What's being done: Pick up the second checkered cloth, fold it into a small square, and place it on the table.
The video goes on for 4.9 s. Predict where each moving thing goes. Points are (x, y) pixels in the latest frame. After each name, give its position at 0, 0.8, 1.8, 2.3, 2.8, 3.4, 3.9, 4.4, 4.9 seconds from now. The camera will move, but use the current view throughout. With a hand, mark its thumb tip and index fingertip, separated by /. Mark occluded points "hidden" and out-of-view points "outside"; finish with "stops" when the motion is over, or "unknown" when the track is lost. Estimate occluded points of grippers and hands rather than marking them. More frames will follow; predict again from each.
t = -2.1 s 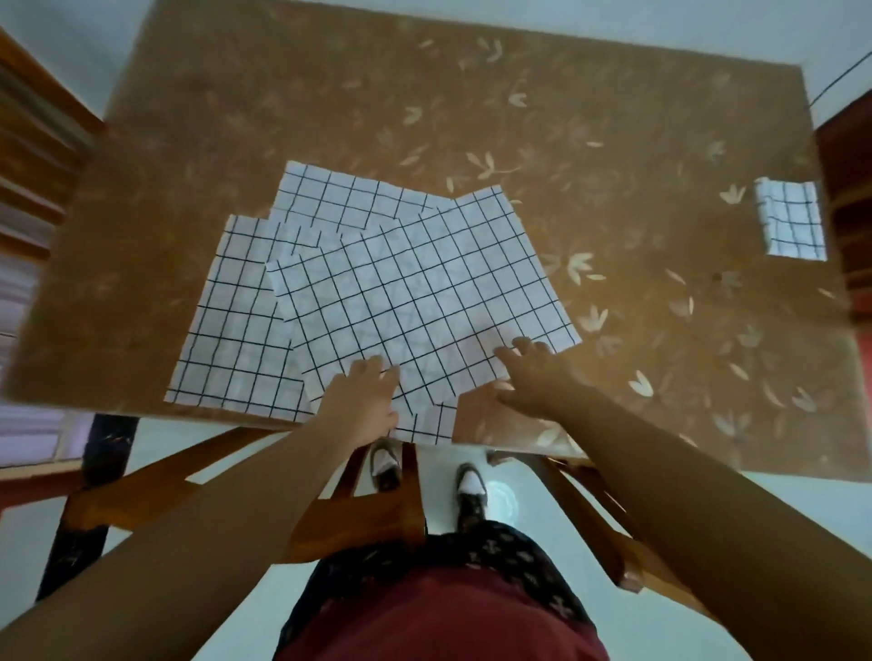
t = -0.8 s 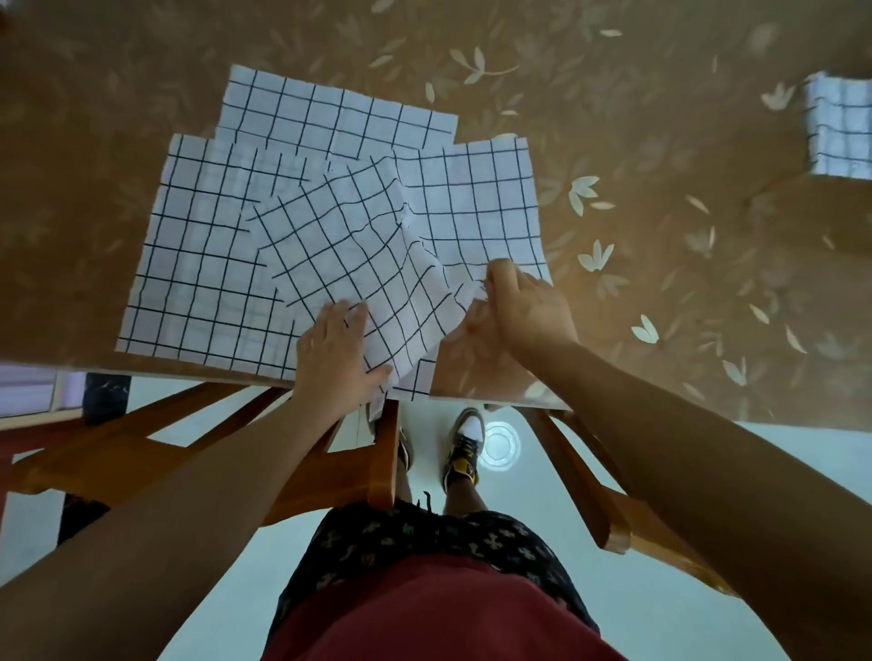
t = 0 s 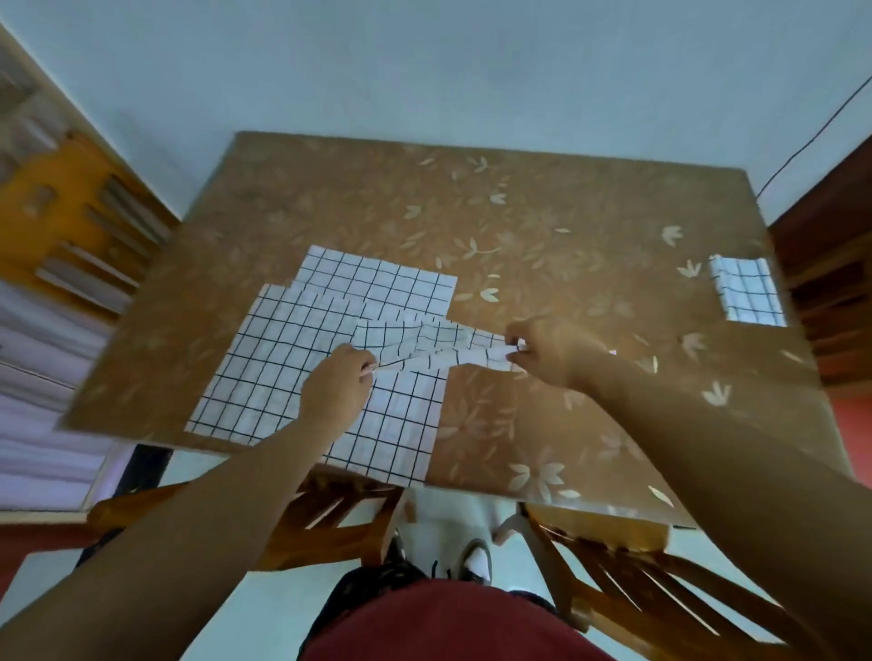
white checkered cloth: (436, 343) (516, 284) (497, 341) (514, 353) (515, 354) (501, 343) (489, 344) (440, 337) (397, 331)
left hand: (366, 370)/(373, 365) (401, 257)/(407, 260) (477, 284)/(483, 302) (495, 279)/(508, 284) (522, 292)/(514, 300) (504, 269)/(491, 270) (471, 267)/(474, 273) (428, 245)/(429, 239) (359, 244)/(366, 230)
right hand: (510, 351)/(513, 347) (620, 234)/(635, 253) (552, 288)/(519, 280) (530, 274)/(546, 276) (517, 277)/(533, 274) (501, 272)/(514, 258) (507, 281)/(515, 275) (523, 310)/(513, 275) (475, 277)/(480, 288)

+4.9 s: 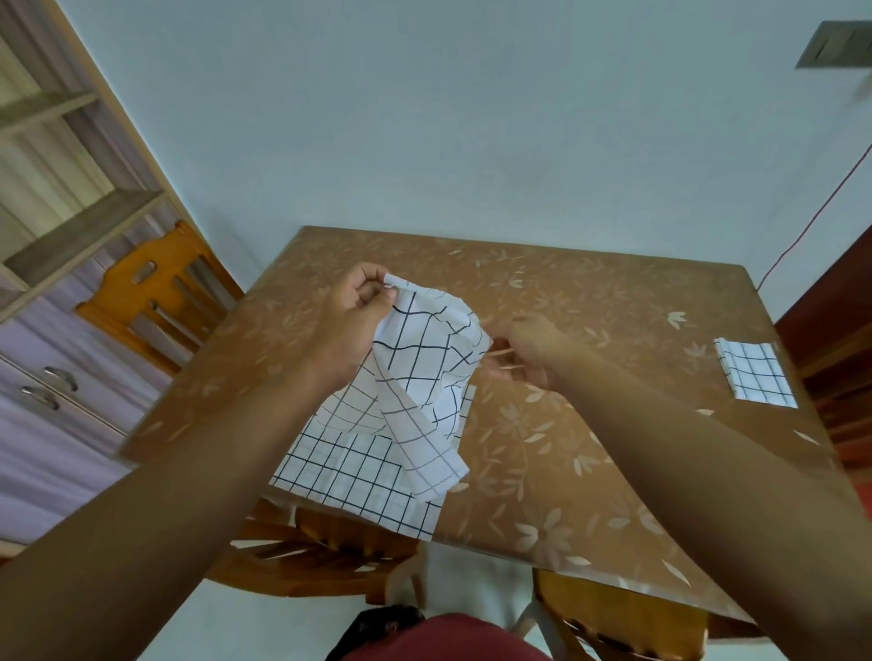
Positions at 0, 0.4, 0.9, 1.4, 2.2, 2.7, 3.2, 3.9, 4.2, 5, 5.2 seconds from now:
white checkered cloth: (416, 375) (401, 364) (382, 348) (337, 349) (366, 361) (396, 346) (399, 344) (396, 344) (392, 338) (357, 350) (354, 336)
left hand: (391, 296)/(396, 286) (331, 278)/(335, 274) (317, 288)/(322, 273) (320, 269)/(327, 266) (303, 269)/(305, 246) (316, 277)/(316, 280) (320, 276)/(313, 275) (321, 270)/(319, 272) (322, 266)/(327, 254) (335, 246)/(338, 247) (308, 238)/(316, 240)
right hand: (480, 331)/(485, 341) (490, 325)/(485, 323) (464, 312)/(456, 318) (413, 364)/(411, 331) (436, 281)/(433, 288) (457, 270)/(449, 272) (469, 268)/(457, 266) (459, 290)/(442, 279) (436, 296)/(424, 269) (437, 327)/(446, 339) (445, 325)/(449, 335)

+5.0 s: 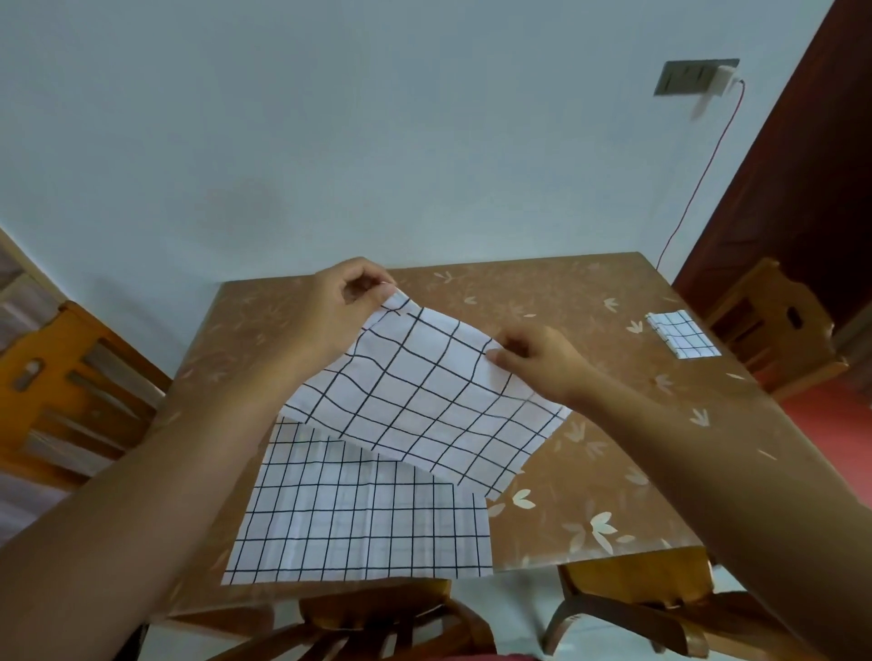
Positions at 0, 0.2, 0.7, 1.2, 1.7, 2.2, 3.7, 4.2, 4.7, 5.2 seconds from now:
white checkered cloth: (425, 395) (415, 382) (406, 356) (413, 353) (396, 378) (427, 363) (536, 348) (604, 345) (628, 364) (658, 356)
left hand: (389, 292)/(395, 293) (357, 288)/(359, 290) (310, 271)/(308, 277) (320, 258)/(323, 273) (413, 264)/(404, 280) (332, 237)/(320, 219) (469, 313)/(476, 301) (537, 317)/(536, 322) (548, 309)/(553, 315) (581, 362)/(568, 344)
right hand: (491, 353)/(502, 363) (496, 350)/(501, 358) (524, 349)/(527, 351) (540, 364)/(547, 357) (431, 374)/(432, 348) (457, 329)/(446, 328) (604, 324)/(601, 303) (665, 318)/(717, 316) (691, 298)/(699, 309) (678, 298)/(697, 314)

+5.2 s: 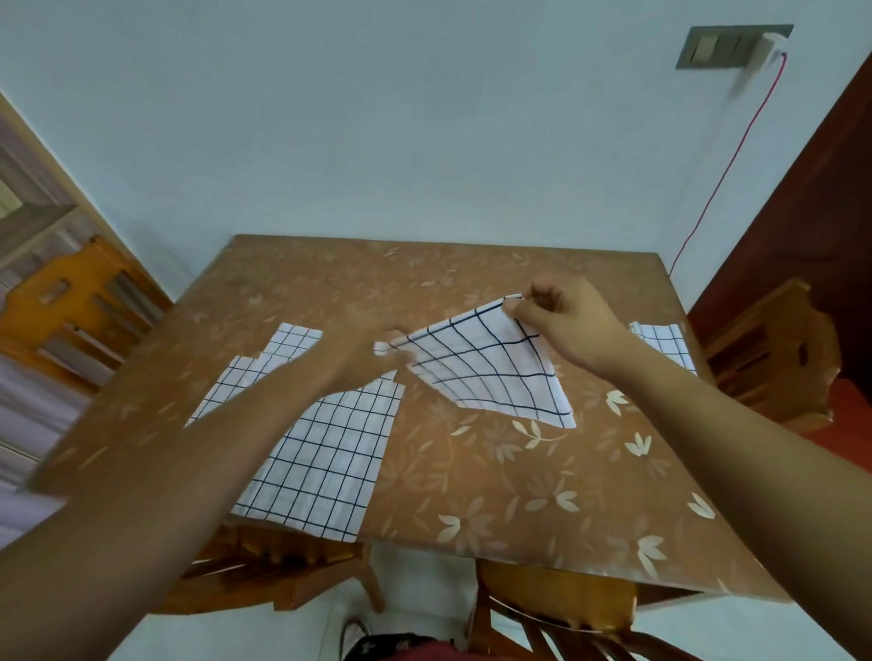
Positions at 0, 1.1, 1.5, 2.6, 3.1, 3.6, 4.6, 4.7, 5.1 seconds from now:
white checkered cloth: (488, 361) (497, 373) (494, 380) (453, 402) (463, 398) (460, 400) (465, 346) (466, 353) (465, 367)
left hand: (411, 354)/(414, 333) (418, 355)/(413, 360) (461, 328)/(462, 327) (395, 361)/(408, 347) (430, 355)/(415, 369) (426, 330)/(398, 356) (406, 342)/(423, 341) (408, 348)/(417, 338) (406, 338)/(417, 340)
right hand: (508, 301)/(530, 322) (516, 262)/(525, 278) (475, 325)/(495, 312) (492, 347)/(492, 350) (483, 352)/(482, 326) (471, 371)/(473, 377) (493, 331)/(477, 327) (492, 334)/(476, 327) (499, 349)/(482, 336)

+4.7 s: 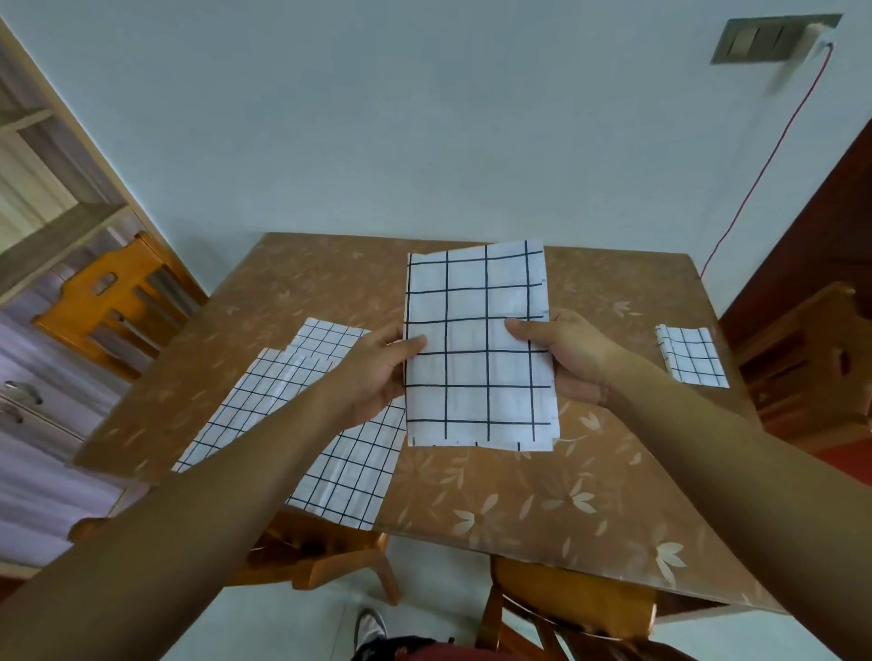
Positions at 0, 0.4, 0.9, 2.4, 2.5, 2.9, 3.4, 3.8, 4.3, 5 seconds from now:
white checkered cloth: (481, 348) (480, 360) (480, 355) (427, 374) (422, 377) (411, 406) (465, 421) (538, 435) (558, 473) (562, 488)
left hand: (425, 340)/(434, 332) (424, 331)/(434, 333) (412, 343)/(433, 332) (371, 376)/(383, 341) (362, 382)/(376, 363) (358, 399)/(363, 377) (409, 419)/(424, 390) (488, 424)/(507, 397) (511, 481)/(529, 462) (521, 504)/(527, 495)
right hand: (507, 328)/(492, 322) (514, 344)/(498, 331) (535, 343)/(509, 334) (460, 375)/(452, 360) (451, 379)/(441, 363) (427, 426)/(415, 413) (485, 435)/(492, 399) (582, 426)/(577, 432) (603, 478)/(587, 461) (602, 519)/(599, 508)

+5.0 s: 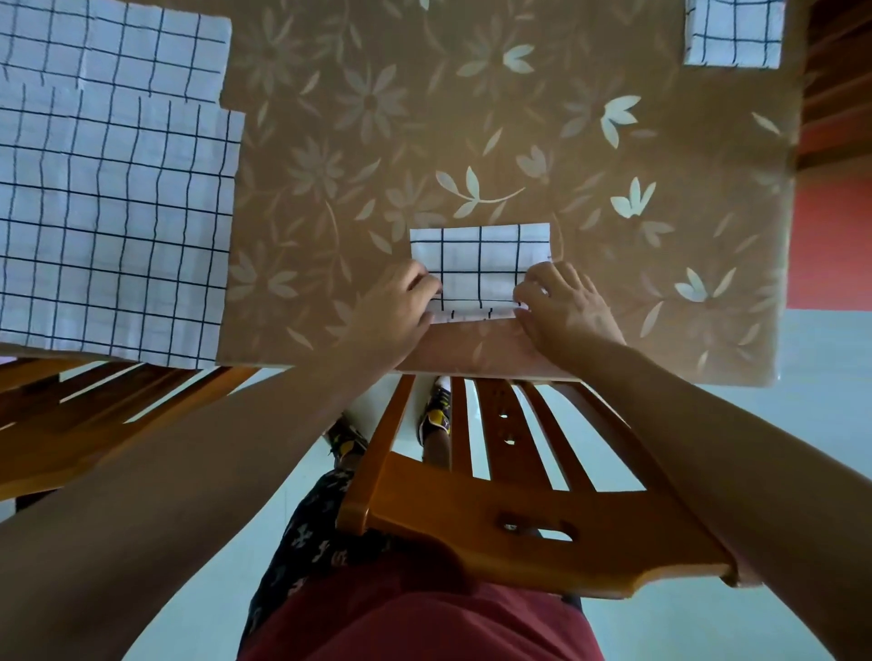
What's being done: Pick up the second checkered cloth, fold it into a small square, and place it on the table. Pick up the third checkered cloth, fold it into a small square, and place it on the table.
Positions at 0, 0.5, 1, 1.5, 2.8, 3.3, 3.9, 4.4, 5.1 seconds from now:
left hand: (418, 310)/(428, 296) (429, 314)/(431, 300) (432, 304)/(433, 295) (453, 284)/(442, 237) (456, 300)/(439, 241) (429, 315)/(424, 249) (257, 323)/(253, 264) outside outside
right hand: (528, 315)/(526, 301) (544, 308)/(541, 304) (505, 294)/(510, 278) (474, 298)/(478, 239) (487, 294)/(505, 234) (508, 308)/(527, 236) (390, 295)/(394, 249) outside/(30, 277) outside

